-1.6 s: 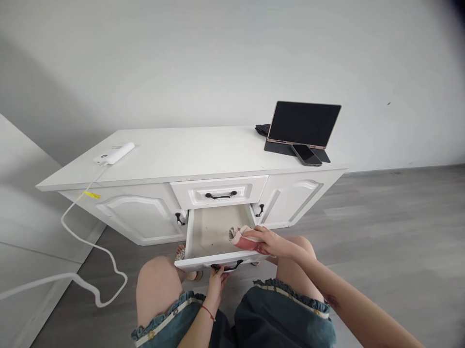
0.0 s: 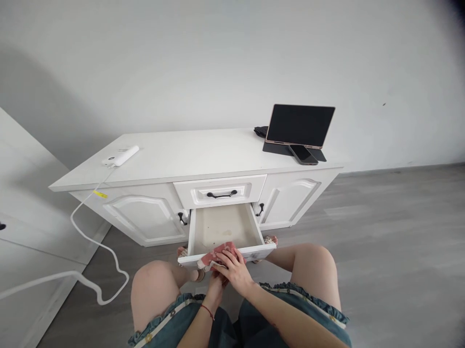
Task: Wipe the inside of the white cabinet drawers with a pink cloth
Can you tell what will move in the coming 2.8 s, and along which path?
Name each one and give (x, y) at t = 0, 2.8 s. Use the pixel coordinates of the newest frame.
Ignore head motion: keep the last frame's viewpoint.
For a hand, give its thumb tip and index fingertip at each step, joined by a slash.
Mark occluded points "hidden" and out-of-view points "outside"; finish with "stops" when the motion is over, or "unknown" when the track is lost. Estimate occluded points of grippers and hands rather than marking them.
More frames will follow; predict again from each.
pink cloth: (219, 254) (255, 251)
left hand: (229, 263)/(229, 255) (226, 263)/(226, 264)
right hand: (218, 272)/(212, 264) (258, 248)/(251, 248)

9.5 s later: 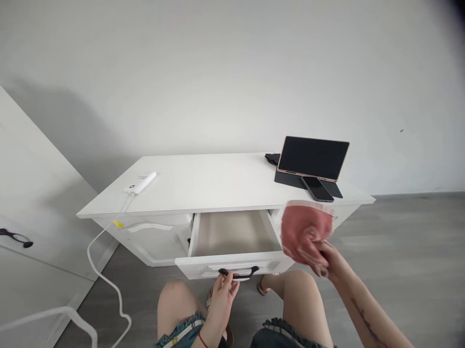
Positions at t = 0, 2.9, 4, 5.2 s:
pink cloth: (305, 232) hidden hidden (244, 289)
white drawer with black handle: (234, 255) (236, 268) (235, 268) (238, 260)
left hand: (231, 272)/(229, 275) (234, 290)/(233, 297) (235, 293)/(238, 295) (236, 297)/(236, 295)

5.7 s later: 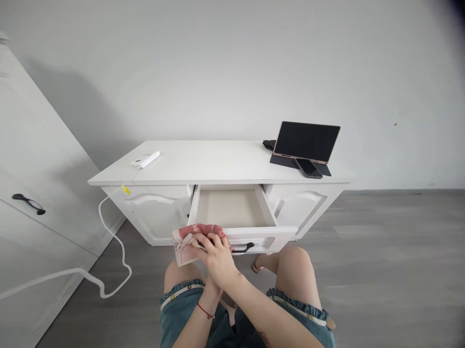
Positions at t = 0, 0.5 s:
pink cloth: (195, 241) (248, 239)
left hand: (221, 241)/(228, 232) (230, 251)/(227, 251)
right hand: (198, 254)/(188, 244) (254, 247)/(242, 240)

